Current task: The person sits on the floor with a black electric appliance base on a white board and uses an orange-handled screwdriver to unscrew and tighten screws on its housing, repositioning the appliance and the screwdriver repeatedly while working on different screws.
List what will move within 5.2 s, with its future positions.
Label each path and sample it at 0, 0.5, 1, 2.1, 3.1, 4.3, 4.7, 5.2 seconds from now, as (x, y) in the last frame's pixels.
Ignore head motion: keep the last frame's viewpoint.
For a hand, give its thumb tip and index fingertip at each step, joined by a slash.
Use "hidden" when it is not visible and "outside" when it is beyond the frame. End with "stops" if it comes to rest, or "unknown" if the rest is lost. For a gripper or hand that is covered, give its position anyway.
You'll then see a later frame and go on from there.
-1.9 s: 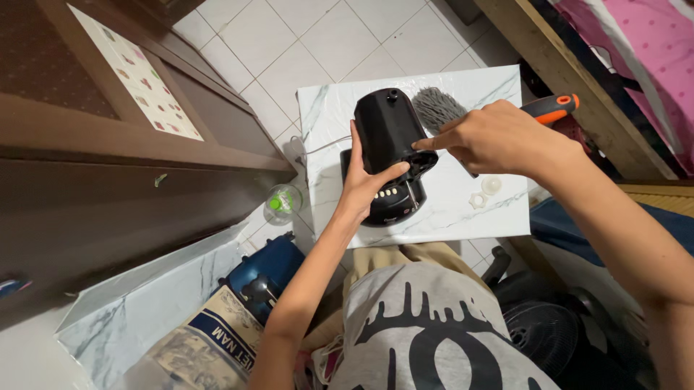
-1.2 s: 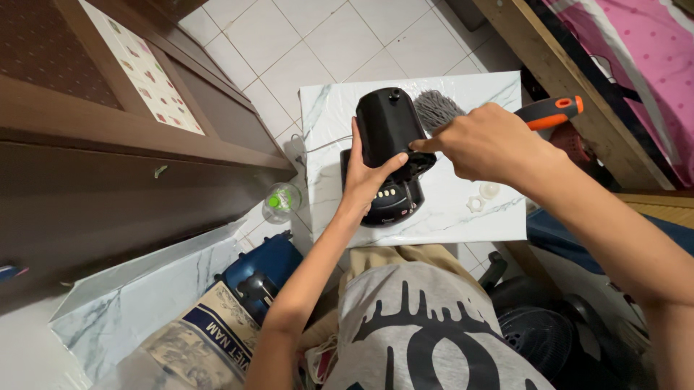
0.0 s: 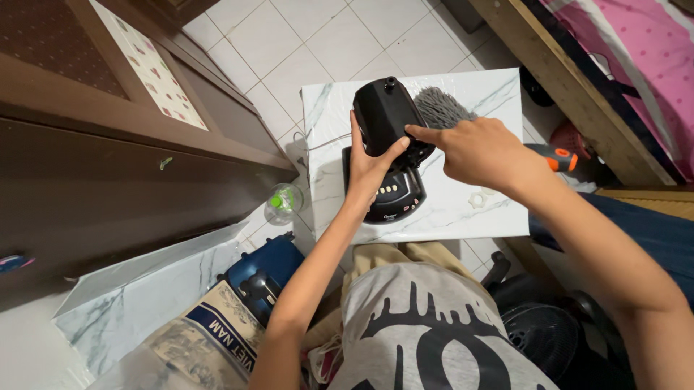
orange and black screwdriver: (528, 155) (506, 194) (466, 165) (447, 151) (464, 169) (459, 175) (463, 163) (471, 156)
left hand: (405, 143)/(352, 110) (404, 148)/(351, 113) (398, 155)/(354, 115) (377, 162)/(363, 155) (374, 160)/(359, 154) (359, 169)/(352, 160) (361, 167)/(351, 145) (394, 173)/(354, 142)
right hand: (460, 155)/(410, 124) (445, 171)/(410, 125) (442, 136)/(435, 126) (421, 153)/(439, 143) (434, 154)/(437, 142) (433, 154)/(434, 149) stops

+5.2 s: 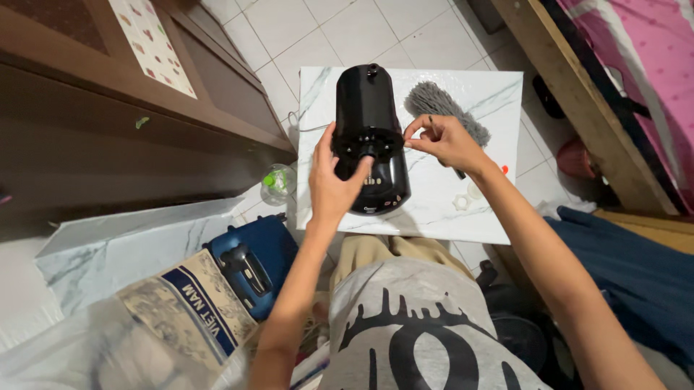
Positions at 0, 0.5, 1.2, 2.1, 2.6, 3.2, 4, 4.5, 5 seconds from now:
orange and black screwdriver: (449, 154) (431, 153) (422, 149) (424, 150) (420, 149) (427, 154) (422, 159) (421, 162) (419, 169)
left hand: (368, 161)/(332, 125) (398, 148)/(356, 108) (395, 150)/(354, 112) (390, 150)/(355, 110) (398, 147)/(359, 109) (393, 149)/(359, 108) (395, 142)/(370, 100) stops
right hand: (408, 144)/(409, 142) (402, 148)/(404, 144) (396, 153)/(400, 145) (402, 149)/(407, 140) stops

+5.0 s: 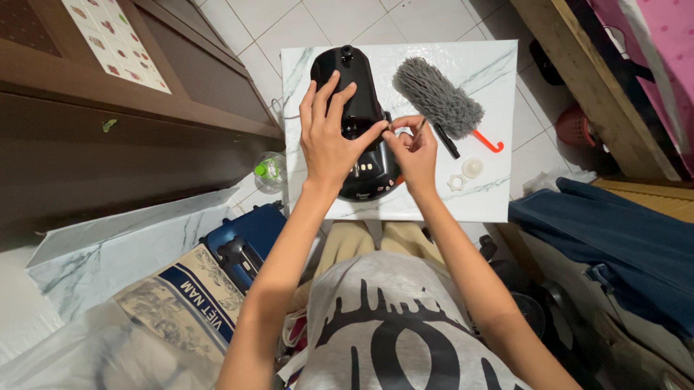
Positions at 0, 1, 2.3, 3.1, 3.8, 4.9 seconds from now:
orange and black screwdriver: (408, 154) (410, 135) (405, 129) (406, 132) (441, 154) (440, 164)
left hand: (382, 124)/(353, 89) (377, 117)/(349, 90) (385, 124)/(344, 91) (382, 133)/(347, 94) (325, 141)/(307, 117) (400, 195)/(412, 209)
right hand: (387, 133)/(397, 128) (390, 130)/(385, 110) (386, 140)/(387, 129) (385, 139)/(390, 131) (417, 130)/(416, 122) (448, 160)/(428, 171)

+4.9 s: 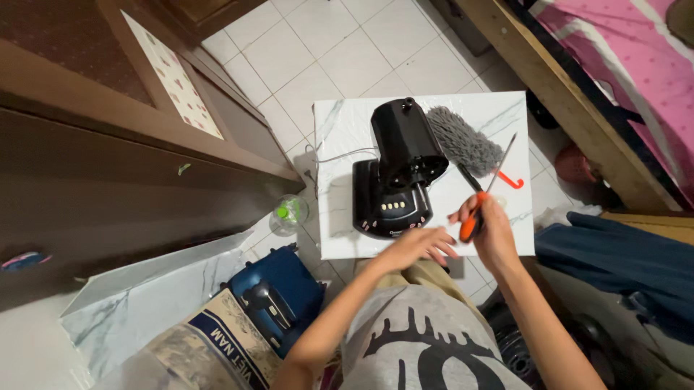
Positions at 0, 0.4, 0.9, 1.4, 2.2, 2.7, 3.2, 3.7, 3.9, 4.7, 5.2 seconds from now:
black electric fan base with motor housing: (399, 170) (401, 167) (407, 174) (411, 179) (407, 174) (405, 171) (405, 173) stops
orange and black screwdriver: (481, 199) (456, 165) (465, 169) (485, 189) (469, 214) (467, 208) (467, 213) (465, 220) (469, 222) stops
left hand: (438, 231)/(449, 244) (395, 186)/(374, 150) (405, 194)/(383, 160) (398, 202)/(380, 175) (404, 177)/(430, 177) (401, 172)/(423, 171) (403, 172)/(425, 171) (413, 178)/(433, 178) (416, 179)/(437, 180) (418, 184)/(438, 197) (428, 194)/(439, 202)
right hand: (489, 195)/(469, 206) (441, 167)/(443, 155) (449, 172)/(452, 165) (487, 191)/(470, 189) (473, 223)/(477, 218) (472, 218)/(476, 212) (473, 215)/(461, 226) (466, 232)/(467, 227) (476, 223)/(458, 233) (473, 226)/(481, 220) (468, 235)/(475, 220)

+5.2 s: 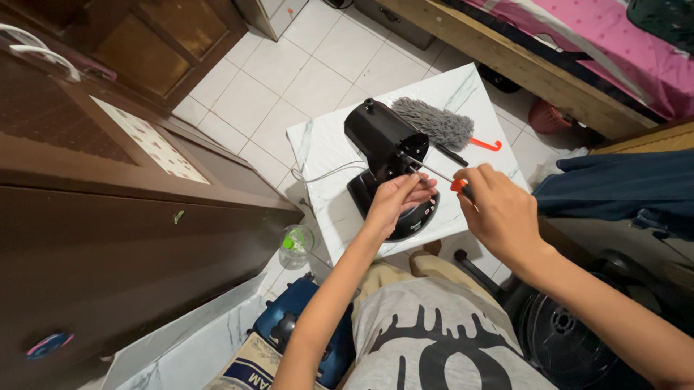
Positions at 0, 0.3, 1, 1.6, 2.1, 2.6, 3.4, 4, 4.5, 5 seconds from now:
orange and black screwdriver: (458, 184) (461, 191) (459, 192) (458, 194) (451, 194) (447, 205) (448, 204) (453, 200) (452, 207) (446, 201)
left hand: (414, 177)/(426, 182) (417, 179)/(429, 185) (432, 186)/(440, 202) (439, 177)/(455, 173) (440, 180)/(459, 176) (449, 191)/(463, 187) (446, 190)/(459, 195) (447, 192)/(454, 191) (449, 187)/(468, 176) (441, 178)/(459, 167)
right hand: (459, 197)/(460, 181) (463, 193)/(468, 198) (462, 204)/(470, 194) (477, 220)/(489, 201) (471, 233)/(487, 201) (487, 242)/(457, 232) (463, 245)/(467, 216) (484, 236)/(469, 215) (484, 238)/(465, 234) (478, 234)/(465, 217)

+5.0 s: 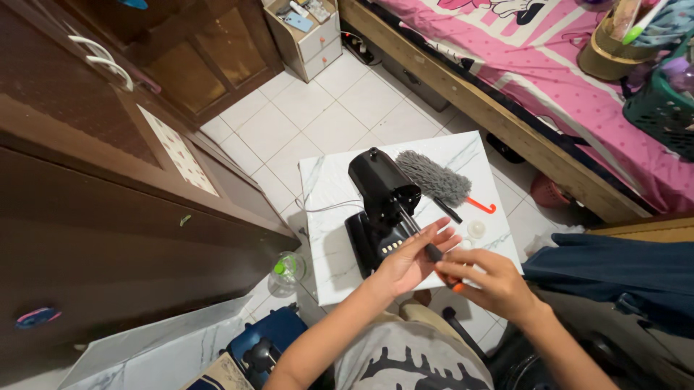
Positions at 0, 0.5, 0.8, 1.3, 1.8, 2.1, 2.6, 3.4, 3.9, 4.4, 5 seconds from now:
orange and black screwdriver: (430, 249) (428, 240) (429, 238) (427, 242) (427, 246) (433, 240) (436, 239) (441, 248) (443, 251) stops
left hand: (428, 228)/(447, 220) (422, 223)/(436, 218) (418, 227)/(433, 224) (415, 224)/(431, 215) (422, 222)/(442, 216) (423, 223)/(443, 209) (426, 228)/(443, 217) (434, 238)/(446, 225) (375, 201)/(373, 197) (385, 162)/(377, 154) (380, 158)/(375, 154)
right hand: (456, 286)/(444, 267) (442, 272)/(444, 252) (451, 276)/(439, 257) (457, 281)/(432, 269) (459, 280)/(439, 267) (436, 277)/(449, 253) (450, 282)/(452, 266) (459, 248)/(449, 247) (456, 249)/(449, 262) (448, 258)/(452, 243) (451, 247)/(445, 268)

